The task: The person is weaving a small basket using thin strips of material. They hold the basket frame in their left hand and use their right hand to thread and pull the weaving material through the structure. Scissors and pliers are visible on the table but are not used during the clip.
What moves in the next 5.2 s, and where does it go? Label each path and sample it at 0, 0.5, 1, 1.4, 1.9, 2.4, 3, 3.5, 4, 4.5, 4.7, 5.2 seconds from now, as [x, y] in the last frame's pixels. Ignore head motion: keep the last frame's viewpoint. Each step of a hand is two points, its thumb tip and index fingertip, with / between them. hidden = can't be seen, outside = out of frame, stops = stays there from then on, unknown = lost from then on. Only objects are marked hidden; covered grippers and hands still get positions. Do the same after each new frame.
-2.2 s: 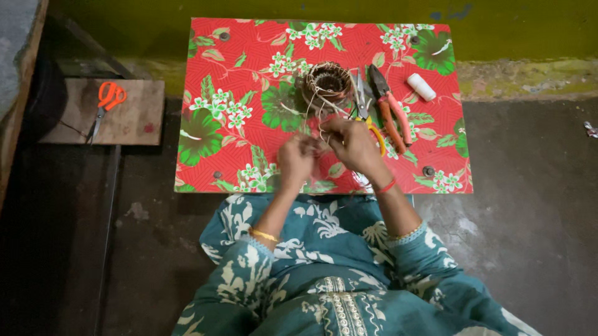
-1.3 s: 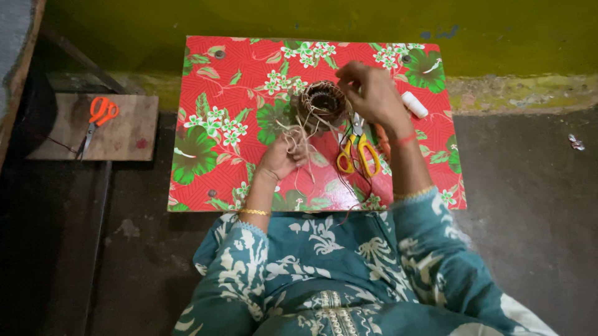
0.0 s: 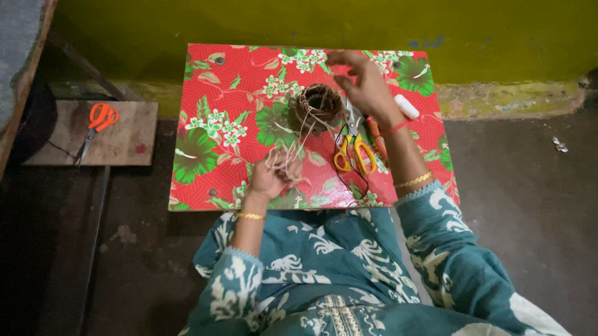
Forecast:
beige string: [288, 162] [264, 127] [295, 159] [268, 144] [294, 155] [255, 137] [302, 141] [275, 114] [293, 114] stops
left hand: [281, 150]/[283, 165] [258, 118]/[264, 120] [295, 161]/[294, 166] [261, 140]/[263, 148] [300, 153]/[310, 158] [248, 124]/[249, 131] [310, 153]/[312, 125] [268, 111]/[272, 109] [281, 107]/[277, 109] [285, 107]/[278, 111] [284, 108]/[277, 111] [283, 107]/[274, 107]
right hand: [338, 77]/[331, 60] [308, 163]/[301, 155] [337, 132]/[334, 131] [306, 164]/[302, 158] [321, 145]/[318, 148] [284, 191]/[275, 157] [303, 141]/[300, 130] [340, 98]/[339, 92] [317, 108]/[320, 104] stops

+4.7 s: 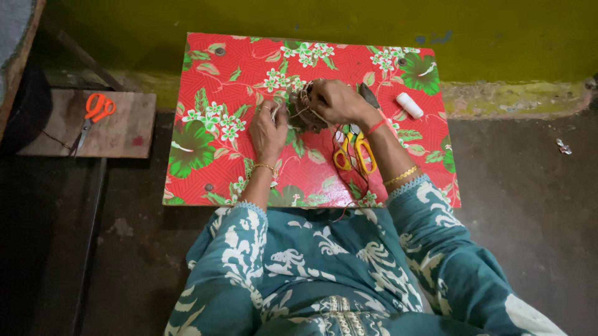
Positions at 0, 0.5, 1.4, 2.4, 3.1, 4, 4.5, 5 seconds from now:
beige string: [292, 113] [294, 112] [295, 105] [296, 110] [296, 109] [299, 101] [312, 96] [311, 92]
left hand: [283, 106]/[276, 109] [282, 105]/[273, 105] [283, 106]/[273, 106] [284, 106]/[276, 111] [283, 104]/[275, 109] [307, 105]/[298, 88] [302, 81]/[308, 79] [316, 86]/[307, 57]
right hand: [315, 105]/[319, 101] [315, 104]/[319, 102] [324, 79]/[324, 73] [317, 99]/[316, 87] [321, 97]/[317, 87] [295, 83]/[295, 78] [316, 90]/[317, 67] [315, 75]/[310, 80]

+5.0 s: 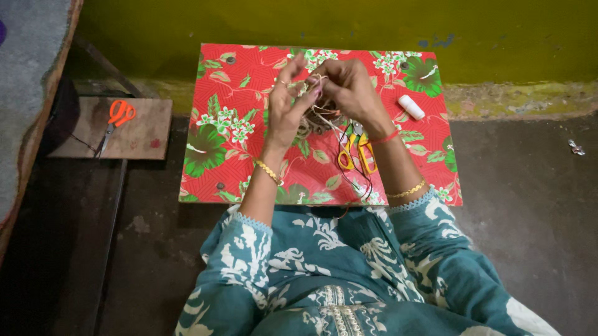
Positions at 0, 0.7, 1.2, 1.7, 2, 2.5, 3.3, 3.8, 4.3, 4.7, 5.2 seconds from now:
beige string: [313, 95] [305, 111] [315, 106] [338, 77] [362, 66] [318, 101] [381, 44] [339, 55] [372, 46] [358, 55] [349, 54]
left hand: [317, 89]/[308, 62] [293, 95]/[298, 90] [310, 75]/[317, 64] [321, 109]/[320, 97] [318, 108]/[318, 103] [316, 63]/[311, 60] [304, 76]/[306, 75] [314, 77]/[306, 43] [323, 105]/[321, 86] [306, 79]/[307, 74] [324, 91]/[327, 61]
right hand: [317, 79]/[312, 84] [369, 43]/[363, 46] [314, 90]/[307, 80] [328, 55]/[328, 64] [358, 39]/[344, 45] [314, 90]/[307, 80] [381, 31]/[380, 23] [339, 52]/[333, 57] [374, 31]/[370, 34] [358, 58]/[350, 42] [351, 32]/[346, 46]

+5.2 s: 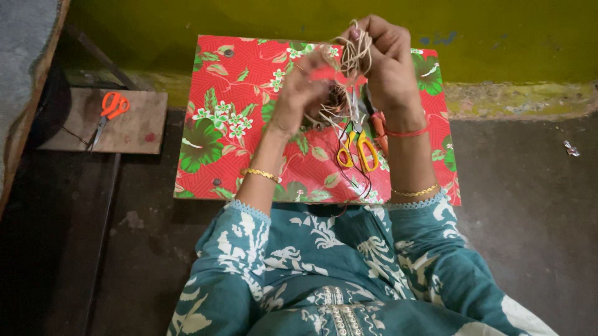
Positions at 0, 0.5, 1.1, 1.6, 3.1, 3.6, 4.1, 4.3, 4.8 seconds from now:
beige string: [353, 51] [356, 58] [320, 100] [323, 82] [324, 83] [328, 82] [334, 61] [333, 46] [312, 94]
left hand: [327, 88]/[330, 57] [358, 120]/[352, 116] [327, 73]/[328, 68] [307, 104]/[303, 106] [299, 108]/[299, 108] [314, 107]/[310, 109] [304, 107]/[303, 111] [304, 120]/[303, 124] [263, 101]/[282, 104]
right hand: [356, 28]/[350, 43] [357, 31]/[349, 39] [325, 85]/[321, 80] [331, 70]/[328, 65] [329, 73]/[328, 69] [335, 68]/[334, 59] [342, 47]/[338, 40] [340, 44]/[337, 29] [322, 84]/[324, 60]

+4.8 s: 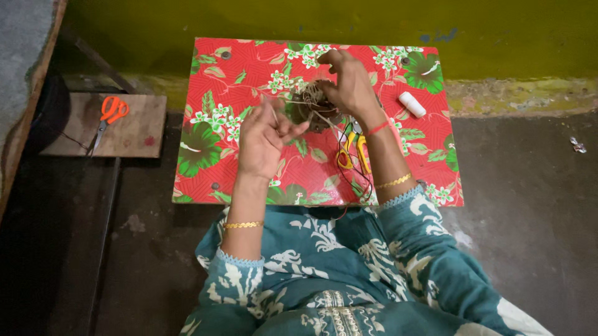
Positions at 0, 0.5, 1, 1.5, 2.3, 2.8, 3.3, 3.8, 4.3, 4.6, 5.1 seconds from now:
beige string: [310, 95] [308, 103] [299, 124] [285, 114] [257, 128] [281, 137] [265, 131] [215, 126] [230, 122] [276, 122] [281, 114]
left hand: [259, 103]/[280, 106] [216, 101]/[256, 81] [262, 126]/[277, 125] [209, 109]/[235, 93] [220, 126]/[234, 126] [263, 134]/[285, 116] [245, 119]/[251, 114] [166, 122]/[190, 127] [203, 110]/[215, 109] [257, 123]/[275, 118] [263, 103]/[263, 105]
right hand: [321, 84]/[322, 60] [298, 146]/[299, 146] [321, 116]/[312, 110] [293, 144]/[293, 141] [305, 134]/[303, 116] [271, 170]/[271, 175] [283, 156]/[284, 128] [306, 128]/[314, 107] [280, 148]/[285, 146] [272, 157]/[272, 153] [364, 104]/[369, 98]

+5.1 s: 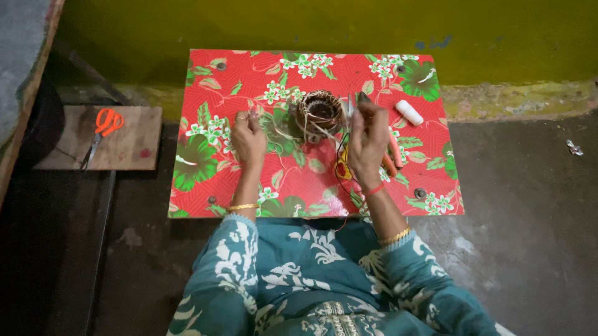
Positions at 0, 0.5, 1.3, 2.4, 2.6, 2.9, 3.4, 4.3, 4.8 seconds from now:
beige string: [271, 129] [310, 118] [310, 118] [310, 118] [310, 118] [310, 118] [310, 118] [308, 122] [309, 123]
left hand: [256, 112]/[255, 115] [274, 110]/[263, 97] [297, 117]/[294, 111] [292, 117]/[289, 108] [291, 118]/[289, 111] [293, 118]/[290, 114] stops
right hand: [357, 113]/[361, 106] [359, 121]/[357, 109] [368, 116]/[361, 109] [318, 141]/[332, 139] [318, 139]/[326, 139] [321, 141]/[332, 139] [322, 135]/[329, 135] [311, 135]/[319, 133] [323, 124]/[319, 108]

